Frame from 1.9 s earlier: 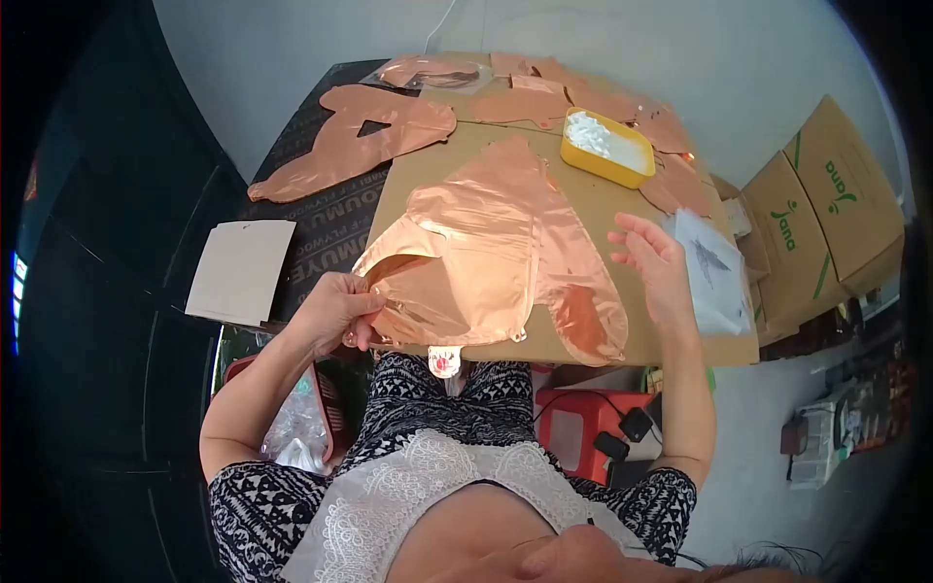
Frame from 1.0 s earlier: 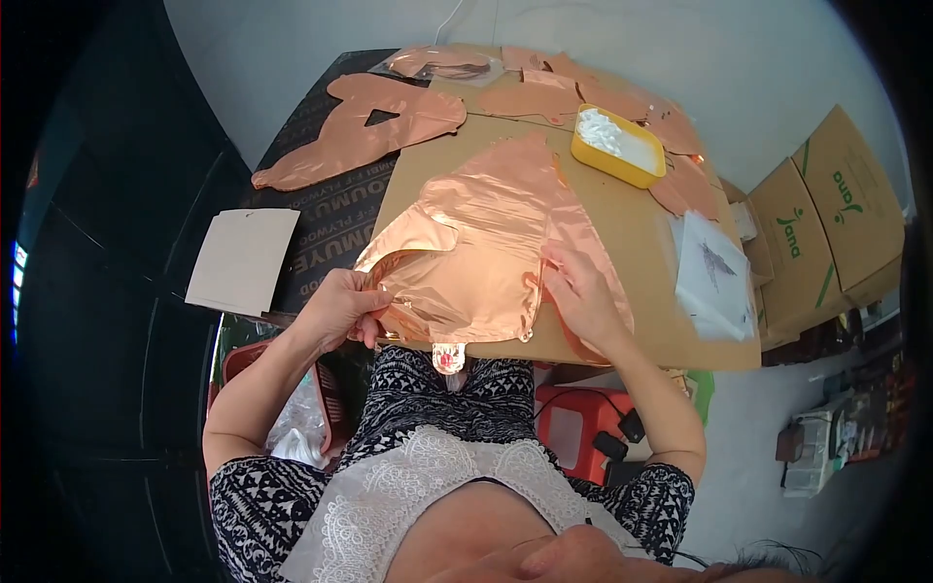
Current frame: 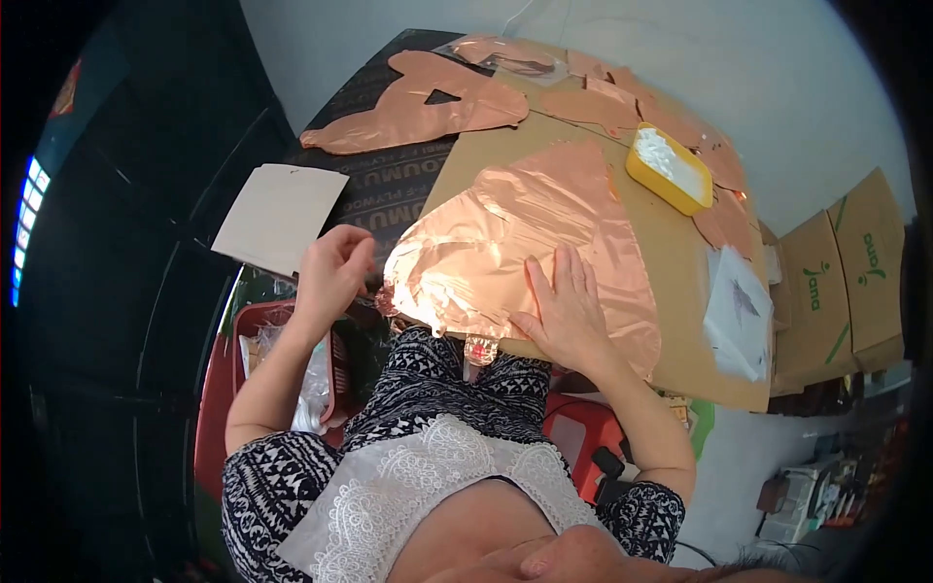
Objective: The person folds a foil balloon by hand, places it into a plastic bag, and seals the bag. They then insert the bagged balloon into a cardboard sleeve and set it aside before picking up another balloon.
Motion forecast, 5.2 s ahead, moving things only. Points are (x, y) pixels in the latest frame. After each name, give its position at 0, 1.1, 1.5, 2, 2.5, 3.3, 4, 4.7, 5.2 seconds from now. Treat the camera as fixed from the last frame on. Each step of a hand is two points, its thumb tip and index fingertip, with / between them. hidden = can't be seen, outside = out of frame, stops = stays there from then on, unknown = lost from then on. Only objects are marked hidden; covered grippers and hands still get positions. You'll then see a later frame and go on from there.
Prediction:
rose gold foil letter balloon: (525, 251) (528, 250) (547, 249) (563, 250) (553, 252) stops
left hand: (369, 239)/(370, 245) (405, 252)/(390, 259) (428, 248)/(422, 253) (475, 229)/(489, 247) (426, 350)/(457, 296) (422, 264)/(451, 258) (478, 303)/(479, 275) (442, 274)/(457, 264) (463, 303)/(465, 275)

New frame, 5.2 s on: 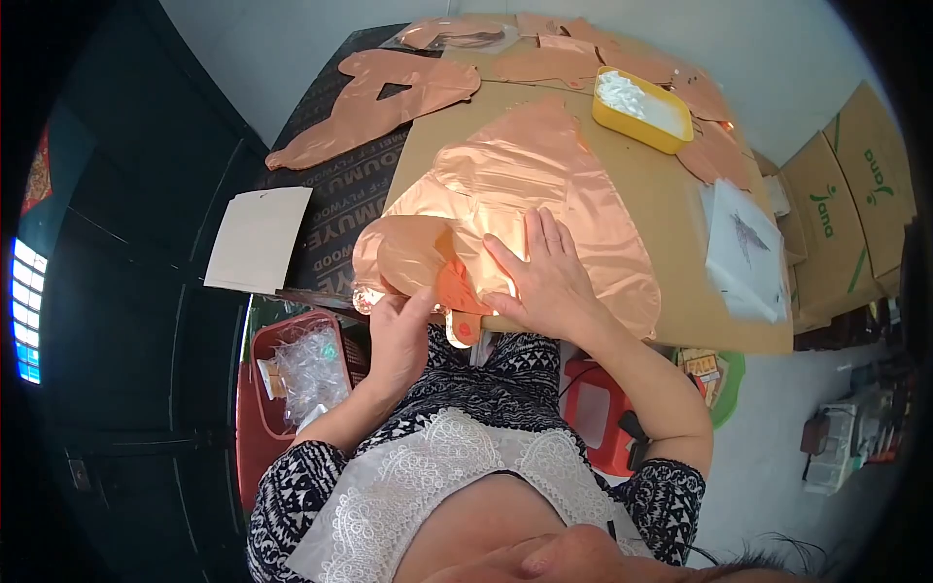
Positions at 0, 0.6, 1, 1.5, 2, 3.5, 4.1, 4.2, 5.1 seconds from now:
left hand: (425, 290)/(429, 260) (449, 284)/(440, 253) (457, 298)/(456, 241) (462, 299)/(475, 228) (482, 330)/(459, 241) (403, 270)/(418, 279) (403, 269)/(407, 262) (407, 272)/(407, 264) (423, 261)/(443, 228)
right hand: (492, 296)/(493, 237) (493, 298)/(492, 237) (493, 298)/(493, 237) (485, 319)/(495, 237) (489, 311)/(497, 236) (490, 295)/(495, 231) (476, 298)/(470, 245) (474, 301)/(469, 245) (469, 311)/(484, 252)

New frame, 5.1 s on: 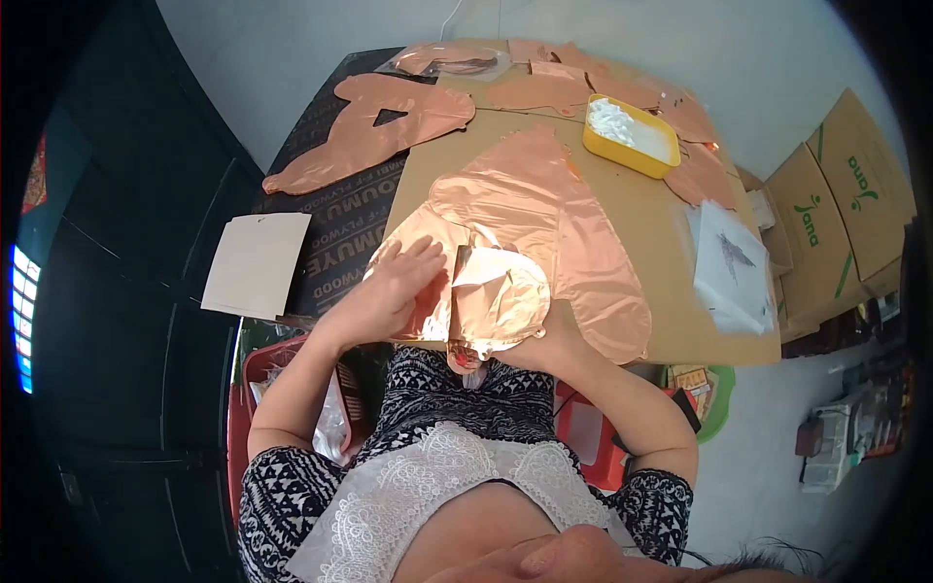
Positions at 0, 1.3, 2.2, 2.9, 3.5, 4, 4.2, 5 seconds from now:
left hand: (424, 289)/(443, 257) (441, 336)/(453, 276) (465, 316)/(479, 258) (436, 319)/(460, 270) (451, 322)/(472, 275) (452, 323)/(467, 279) (451, 324)/(468, 280) (450, 321)/(462, 273)
right hand: (468, 336)/(481, 279) (470, 336)/(484, 276) (472, 328)/(477, 269) (474, 336)/(474, 266) (477, 335)/(477, 286) (537, 271)/(545, 222) (499, 277)/(513, 220) (489, 287)/(500, 230)

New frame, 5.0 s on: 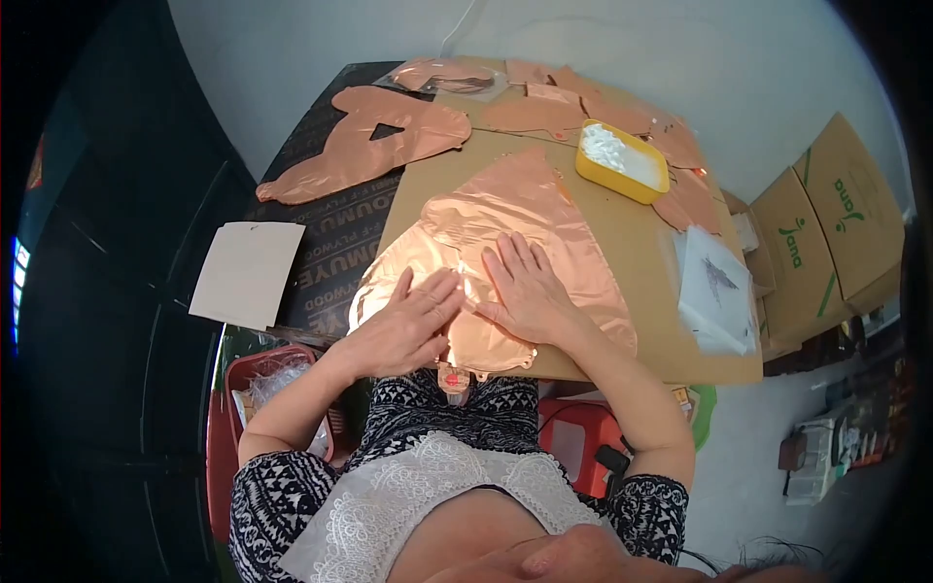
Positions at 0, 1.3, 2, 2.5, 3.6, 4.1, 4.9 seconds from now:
rose gold foil letter balloon: (499, 265) (496, 269) (503, 268) (501, 269) (534, 266) stops
left hand: (443, 338)/(456, 292) (382, 258)/(371, 266) (388, 255)/(378, 261) (387, 256)/(378, 262) (499, 280)/(502, 287) (477, 246)/(473, 204) (503, 263)/(500, 214)
right hand: (481, 305)/(493, 251) (480, 304)/(493, 250) (481, 305)/(492, 250) (479, 306)/(492, 250) (493, 310)/(501, 241) (506, 310)/(510, 238) (506, 303)/(505, 240)

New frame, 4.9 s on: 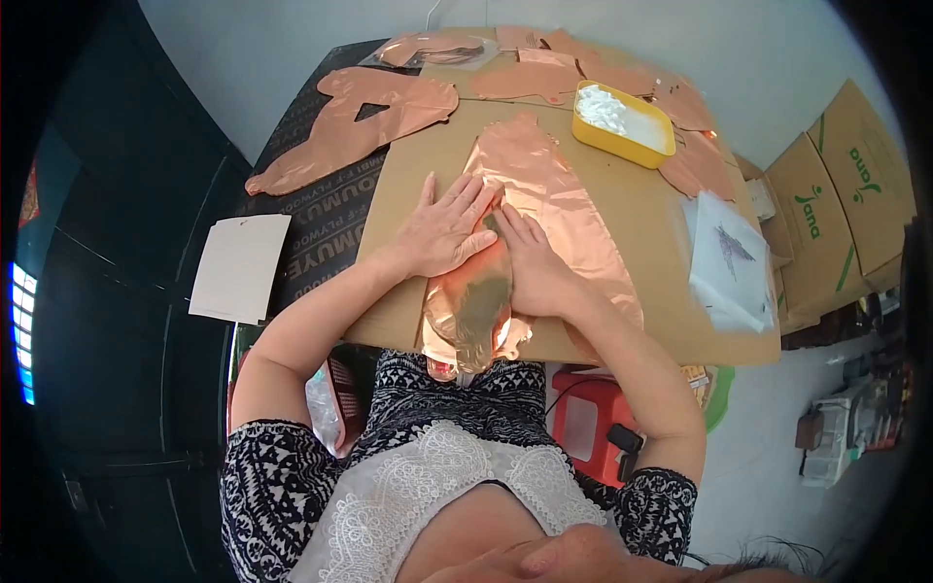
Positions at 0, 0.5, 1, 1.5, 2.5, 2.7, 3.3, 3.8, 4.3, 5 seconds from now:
rose gold foil letter balloon: (522, 243) (518, 243) (520, 240) (522, 240) (523, 248) (528, 249) (529, 249) (505, 245) (489, 245) (496, 240)
left hand: (492, 239)/(488, 186) (497, 255)/(490, 191) (497, 227)/(489, 176) (506, 176)/(498, 136) (471, 320)/(486, 224) (470, 325)/(488, 227) (469, 326)/(492, 231) (470, 324)/(489, 229) (467, 304)/(481, 214) (452, 295)/(475, 208)
right hand: (500, 282)/(495, 214) (443, 356)/(433, 305) (444, 375)/(427, 317) (446, 381)/(428, 318) (549, 401)/(564, 405) (621, 372)/(601, 396) (633, 339)/(655, 333) (647, 293)/(653, 275) (444, 334)/(422, 307) (534, 206)/(549, 167)

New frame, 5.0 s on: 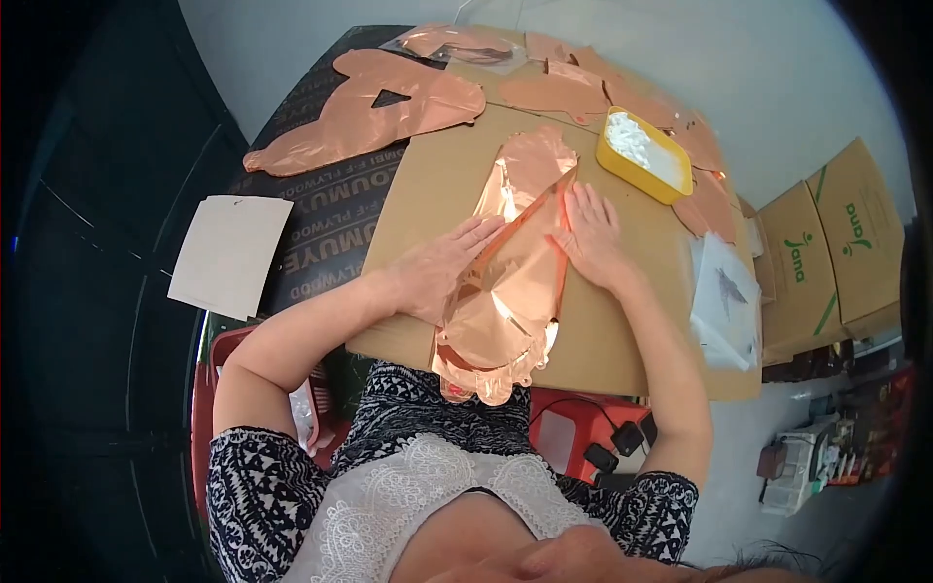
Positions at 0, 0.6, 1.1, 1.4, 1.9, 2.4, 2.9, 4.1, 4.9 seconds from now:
left hand: (465, 311)/(503, 224) (470, 318)/(511, 229) (462, 253)/(508, 206) (463, 272)/(488, 263) (444, 270)/(487, 263) (454, 282)/(483, 268) (457, 305)/(469, 292) (458, 285)/(457, 289) (462, 267)/(461, 275)
right hand: (554, 228)/(573, 190) (523, 329)/(521, 269) (522, 325)/(519, 273) (524, 324)/(520, 271) (483, 371)/(483, 332) (532, 335)/(521, 309) (581, 355)/(589, 328) (546, 295)/(551, 296) (548, 318)/(574, 269)

